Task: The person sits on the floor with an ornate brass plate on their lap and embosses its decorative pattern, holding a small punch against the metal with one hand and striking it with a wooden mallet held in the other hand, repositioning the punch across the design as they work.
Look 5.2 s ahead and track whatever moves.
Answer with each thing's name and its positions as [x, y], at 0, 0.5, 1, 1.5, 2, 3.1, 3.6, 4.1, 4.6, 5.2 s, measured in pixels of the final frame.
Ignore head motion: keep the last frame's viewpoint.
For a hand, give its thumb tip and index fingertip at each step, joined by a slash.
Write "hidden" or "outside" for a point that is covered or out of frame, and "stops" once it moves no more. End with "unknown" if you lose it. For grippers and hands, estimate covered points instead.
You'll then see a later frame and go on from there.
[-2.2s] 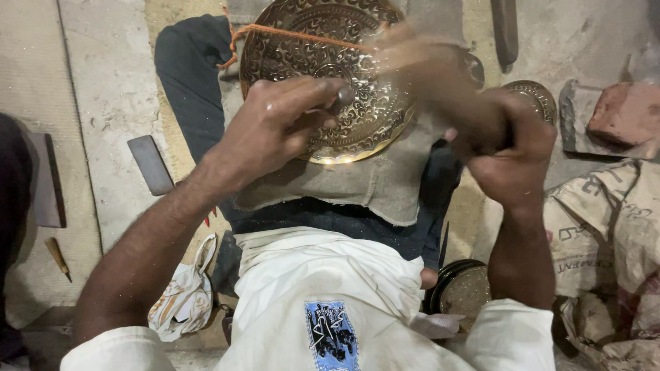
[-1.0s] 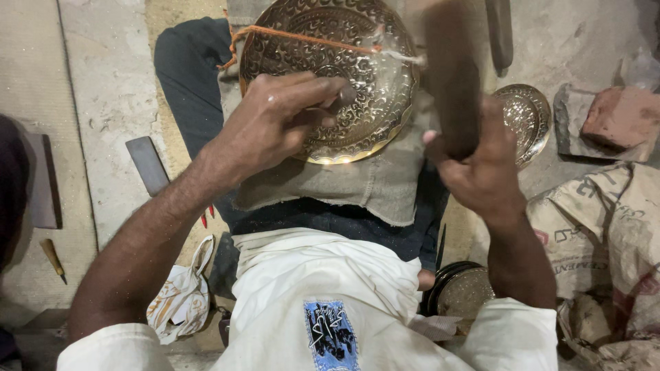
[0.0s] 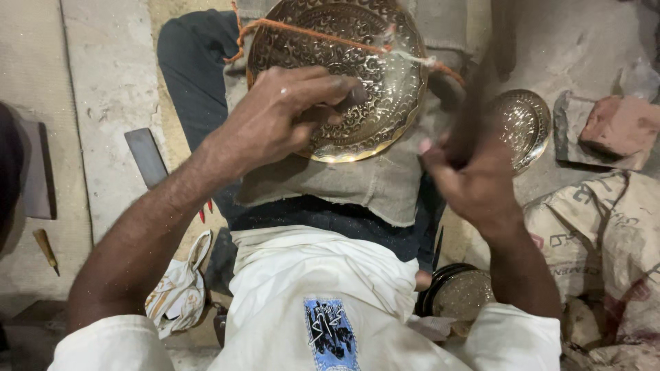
wooden mallet stick: [476, 98] [447, 107] [393, 97] [410, 98] [341, 60] [407, 59] [351, 67] [351, 65] [352, 73] [420, 64]
small metal punch: [356, 95] [357, 94] [337, 82] [311, 67] hidden [324, 88] hidden hidden hidden [335, 92]
left hand: [330, 113]/[355, 89] [322, 109]/[354, 89] [321, 106]/[352, 99] [302, 83]/[324, 63] [310, 113]/[321, 86] [311, 106]/[320, 86] [297, 105]/[323, 82] [318, 109]/[327, 93] [315, 112]/[327, 93] [322, 111]/[337, 88]
right hand: [430, 153]/[445, 141] [431, 158]/[450, 128] [422, 159]/[448, 125] [432, 152]/[458, 122] [427, 126]/[419, 64] [435, 112]/[435, 81] [445, 129]/[438, 94] [445, 128]/[438, 92] [449, 135]/[439, 101] [462, 123]/[470, 84]

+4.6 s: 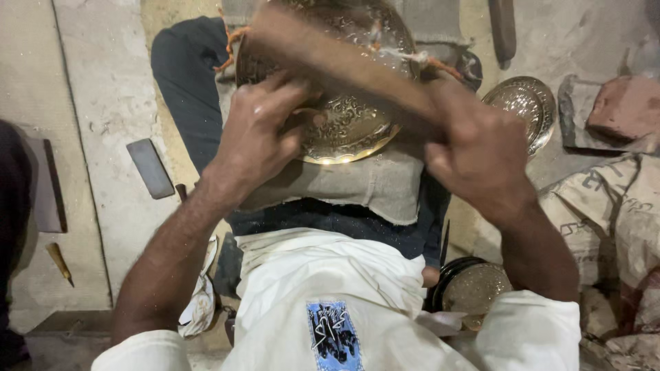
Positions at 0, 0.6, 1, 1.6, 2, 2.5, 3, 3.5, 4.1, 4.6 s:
wooden mallet stick: [349, 70] [417, 57] [527, 60] [451, 101] [378, 99] [404, 64] [425, 49] [433, 54] [456, 46] [464, 34]
small metal punch: hidden [332, 91] [334, 92] [335, 92] [342, 90] [351, 88] [361, 83] [361, 83] [350, 76] [354, 76]
left hand: [314, 112]/[324, 92] [320, 111]/[333, 86] [317, 112]/[328, 91] [324, 117]/[334, 89] [318, 120]/[331, 111] [331, 107]/[356, 82] [341, 105]/[363, 81] [339, 102]/[364, 81] [343, 93]/[352, 71] [339, 98]/[352, 69]
right hand: [450, 127]/[439, 93] [463, 114]/[469, 74] [449, 126]/[456, 105] [441, 152]/[452, 101] [449, 170]/[455, 129] [458, 113]/[474, 66] [474, 109]/[471, 61] [472, 118]/[477, 67] [472, 111]/[486, 72] [469, 98]/[456, 63]

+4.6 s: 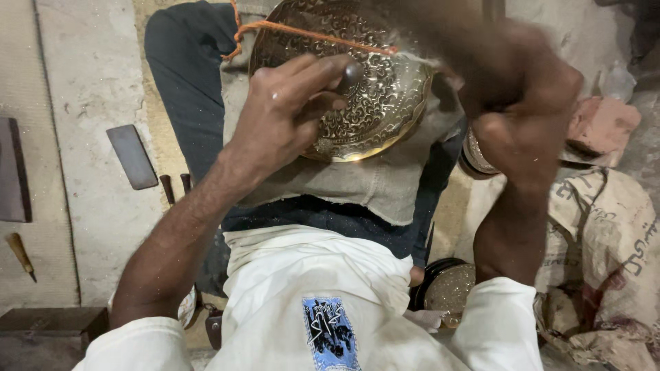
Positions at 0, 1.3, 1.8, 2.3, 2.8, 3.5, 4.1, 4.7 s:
wooden mallet stick: [459, 43] [383, 75] [406, 44] [440, 57] [418, 72] [361, 61] [359, 66] [330, 82]
small metal punch: [351, 75] hidden [360, 69] [320, 67] [290, 97] [294, 98] [294, 96] [295, 103]
left hand: [334, 96]/[349, 68] [336, 104]/[351, 87] [331, 89]/[363, 65] [323, 89]/[336, 61] [294, 112]/[300, 81] [301, 112]/[298, 83] [290, 121]/[295, 83] [298, 113]/[303, 90]
right hand: [460, 105]/[450, 71] [481, 118]/[463, 85] [491, 96]/[477, 49] [469, 127]/[472, 78] [417, 166]/[442, 110] [405, 156]/[439, 113] [410, 165]/[450, 127] [427, 170]/[457, 151]

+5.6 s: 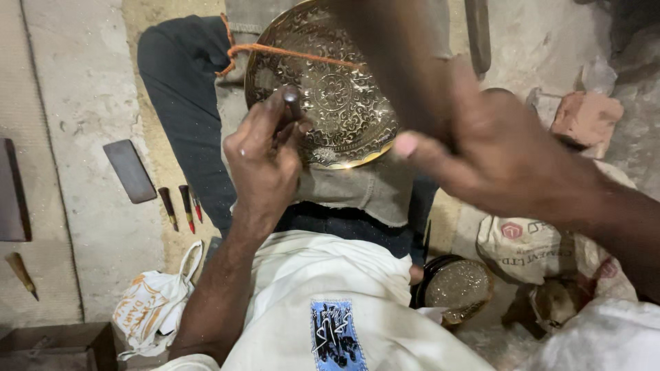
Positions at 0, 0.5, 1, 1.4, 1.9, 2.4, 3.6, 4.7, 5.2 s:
wooden mallet stick: [397, 60] [398, 61] [344, 76] [356, 73] [339, 74] [363, 103] [457, 59] [385, 56] [418, 51]
small metal punch: [290, 101] [290, 101] [292, 100] [295, 98] [300, 101] [293, 113] [308, 69] hidden [295, 42]
left hand: [294, 124]/[293, 90] [294, 122]/[293, 90] [291, 127]/[295, 95] [294, 124]/[297, 91] [294, 128]/[306, 99] [292, 129]/[302, 96] [326, 98]/[324, 68] [335, 91]/[349, 76] [315, 95]/[306, 45]
right hand: [401, 147]/[432, 111] [396, 147]/[424, 108] [400, 175]/[429, 145] [403, 171]/[430, 140] [412, 169]/[431, 144] [428, 188]/[446, 158] [437, 134]/[475, 90] [459, 109]/[449, 73] [402, 105]/[430, 62]

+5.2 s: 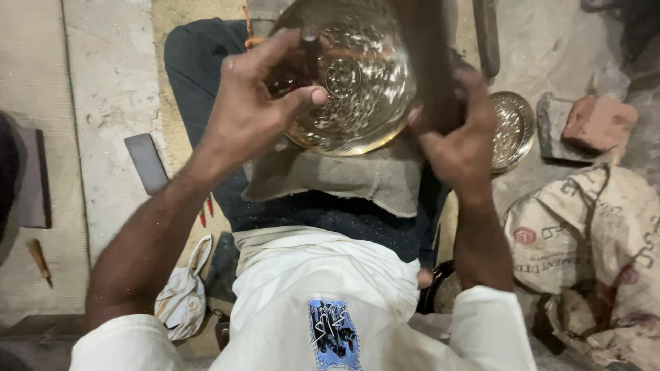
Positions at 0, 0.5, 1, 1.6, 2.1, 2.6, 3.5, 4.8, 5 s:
wooden mallet stick: [428, 57] [418, 63] [368, 59] [472, 70] [453, 73] [450, 72] [482, 71] [458, 98] [482, 97]
small metal punch: [309, 45] [339, 85] [335, 90] [341, 89] [345, 91] [347, 90] [353, 90] [358, 92] [360, 93]
left hand: [327, 96]/[320, 48] [338, 112]/[345, 88] [330, 114]/[342, 90] [330, 113]/[341, 85] [331, 116]/[343, 94] [336, 114]/[344, 95] [336, 116]/[347, 89] [343, 113]/[358, 92] [342, 114]/[359, 92]
right hand: [412, 109]/[440, 67] [424, 104]/[448, 65] [442, 104]/[432, 57] [460, 110]/[473, 56] [449, 120]/[458, 79] [463, 120]/[458, 75] [467, 134]/[484, 85] [459, 149]/[474, 126] [457, 149]/[481, 122]

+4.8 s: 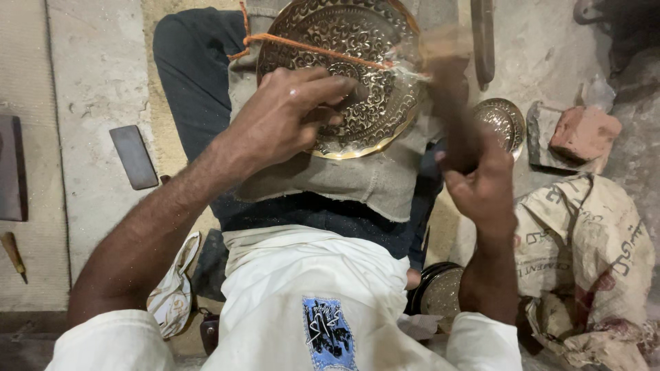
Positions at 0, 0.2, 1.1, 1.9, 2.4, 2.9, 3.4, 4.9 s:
wooden mallet stick: [452, 101] [476, 101] [417, 119] [495, 118] [544, 108] [424, 123] [455, 126] [449, 118]
small metal punch: [354, 91] [355, 91] [353, 91] [367, 98] [368, 98] [362, 100] [352, 72] [366, 91]
left hand: [338, 111]/[354, 91] [336, 112]/[355, 91] [335, 114]/[353, 100] [339, 121]/[362, 95] [337, 116]/[365, 96] [339, 112]/[363, 102] [331, 82]/[359, 72] [334, 108]/[360, 90]
right hand: [451, 152]/[466, 130] [449, 152]/[474, 126] [450, 157]/[453, 139] [443, 155]/[463, 150] [448, 149]/[463, 152] [450, 153]/[455, 154] [429, 182]/[460, 163] [442, 169]/[454, 136]

